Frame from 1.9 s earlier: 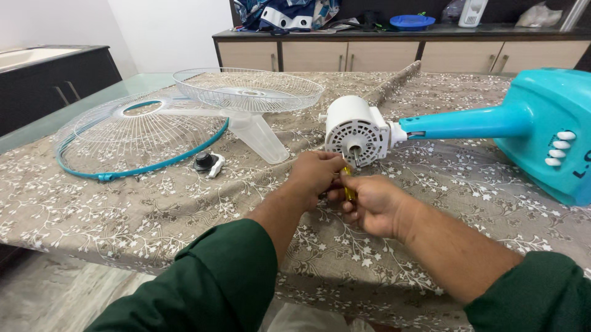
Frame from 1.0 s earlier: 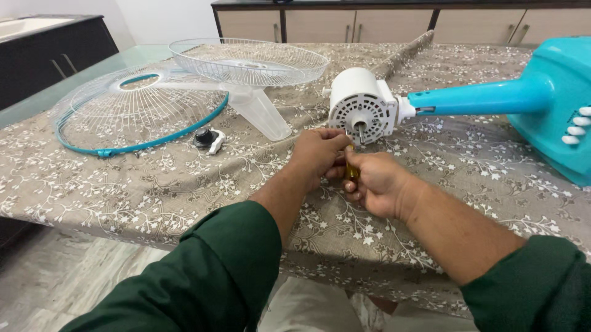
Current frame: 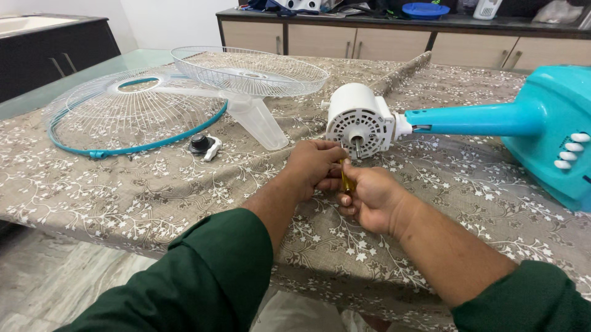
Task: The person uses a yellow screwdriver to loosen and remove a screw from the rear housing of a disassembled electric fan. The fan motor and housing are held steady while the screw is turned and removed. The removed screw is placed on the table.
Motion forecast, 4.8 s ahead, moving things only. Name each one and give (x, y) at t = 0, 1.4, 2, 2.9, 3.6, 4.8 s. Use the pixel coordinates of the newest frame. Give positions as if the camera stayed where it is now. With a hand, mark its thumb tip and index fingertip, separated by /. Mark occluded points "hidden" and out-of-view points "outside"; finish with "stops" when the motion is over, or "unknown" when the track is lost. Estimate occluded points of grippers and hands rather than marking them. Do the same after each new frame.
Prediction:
yellow screwdriver: (345, 173) (332, 165) (331, 168) (331, 165) (334, 159) (338, 167)
left hand: (346, 151)/(346, 152) (334, 147)/(334, 158) (342, 147)/(337, 160) (339, 149)/(335, 163) (332, 144)/(341, 154) (347, 145)/(336, 152)
right hand: (347, 161)/(328, 176) (336, 160)/(323, 161) (331, 167)/(326, 172) (353, 137)/(351, 154) (353, 140)/(356, 157) (347, 167)/(335, 176)

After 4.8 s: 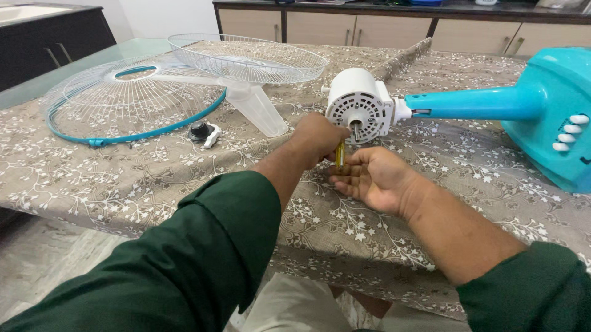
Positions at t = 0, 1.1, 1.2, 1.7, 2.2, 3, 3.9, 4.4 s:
yellow screwdriver: (340, 153) (343, 145) (342, 145) (347, 142) (343, 149) (346, 152) (349, 140) (354, 152)
left hand: (349, 131)/(338, 138) (335, 127)/(354, 86) (335, 129)/(353, 88) (330, 130)/(352, 89) (326, 139)/(333, 115) (343, 132)/(348, 90) (331, 136)/(342, 99) (334, 131)/(333, 101)
right hand: (348, 153)/(337, 162) (344, 149)/(339, 146) (344, 143)/(339, 143) (346, 140)/(342, 141) (347, 143)/(338, 144) (349, 146)/(340, 148) (353, 141)/(343, 144) (364, 145)/(348, 156)

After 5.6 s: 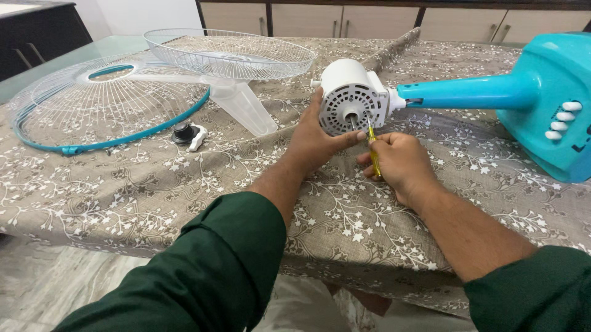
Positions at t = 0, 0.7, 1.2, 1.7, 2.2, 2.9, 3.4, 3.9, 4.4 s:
right hand: (373, 142)/(367, 149) (376, 136)/(364, 143) (372, 132)/(366, 138) (373, 130)/(368, 137) (374, 129)/(369, 136) (378, 131)/(370, 139) (373, 137)/(371, 140) (379, 136)/(365, 139) (380, 132)/(369, 137)

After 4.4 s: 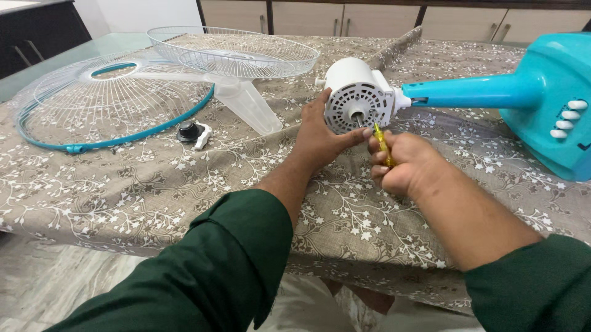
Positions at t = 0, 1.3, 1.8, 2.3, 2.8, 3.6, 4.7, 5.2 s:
yellow screwdriver: (381, 141) (373, 117) (371, 113) (372, 117) (383, 130) (383, 128) (381, 139) (385, 144)
left hand: (368, 135)/(324, 90) (364, 129)/(324, 90) (368, 134)/(324, 90) (365, 127)/(326, 93) (356, 119)/(325, 93) stops
right hand: (385, 132)/(373, 137) (373, 124)/(376, 118) (372, 119)/(371, 126) (377, 119)/(371, 119) (389, 136)/(390, 132) (386, 136)/(389, 137) (387, 128)/(376, 136) (382, 129)/(379, 136)

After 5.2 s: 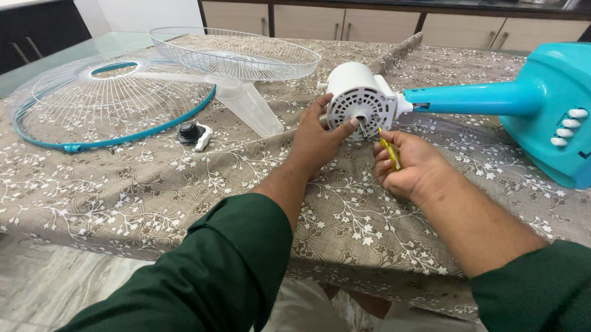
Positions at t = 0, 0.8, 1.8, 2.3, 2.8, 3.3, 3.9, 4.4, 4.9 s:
yellow screwdriver: (388, 148) (380, 153) (342, 143) (257, 155) (229, 168) stops
turquoise fan body with white motor housing: (469, 99) (471, 99) (480, 98) (480, 106) (480, 106) (480, 106) (469, 102) (482, 101) (475, 92)
left hand: (356, 122)/(329, 95) (354, 122)/(330, 96) (342, 117)/(334, 130) (252, 111)/(249, 136) (240, 130)/(205, 120) (327, 114)/(308, 114) (345, 148)/(329, 118) (361, 146)/(337, 100) (384, 126)/(332, 70)
right hand: (384, 133)/(382, 140) (383, 135)/(374, 142) (355, 147)/(352, 161) (308, 210)/(326, 195) (309, 208)/(325, 195) (384, 131)/(386, 142) (426, 113)/(386, 113) (421, 115)/(402, 115) (443, 108)/(401, 106)

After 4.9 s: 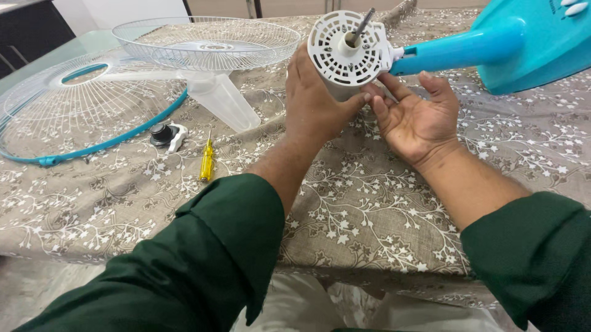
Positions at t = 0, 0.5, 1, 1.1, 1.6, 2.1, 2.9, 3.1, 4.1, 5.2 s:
yellow screwdriver: (208, 158) (208, 158) (208, 158) (208, 158) (256, 150) (310, 142) (411, 108) (403, 99) (412, 97) (366, 110)
turquoise fan body with white motor housing: (457, 52) (460, 53) (457, 63) (455, 65) (466, 66) (468, 69) (466, 66) (459, 67) (468, 60) (465, 59)
left hand: (364, 99)/(302, 42) (349, 100)/(305, 49) (322, 107)/(304, 64) (316, 110)/(299, 74) (211, 163)/(202, 146) (308, 133)/(276, 102) (322, 115)/(294, 93) (326, 120)/(315, 103) (311, 91)/(342, 98) (313, 91)/(343, 94)
right hand: (424, 73)/(381, 76) (425, 68)/(377, 82) (402, 75)/(368, 92) (391, 83)/(373, 92) (383, 92)/(375, 100) (368, 124)/(362, 129) (399, 100)/(387, 94) (387, 106)/(386, 99) (399, 98)/(387, 94) (365, 122)/(364, 111)

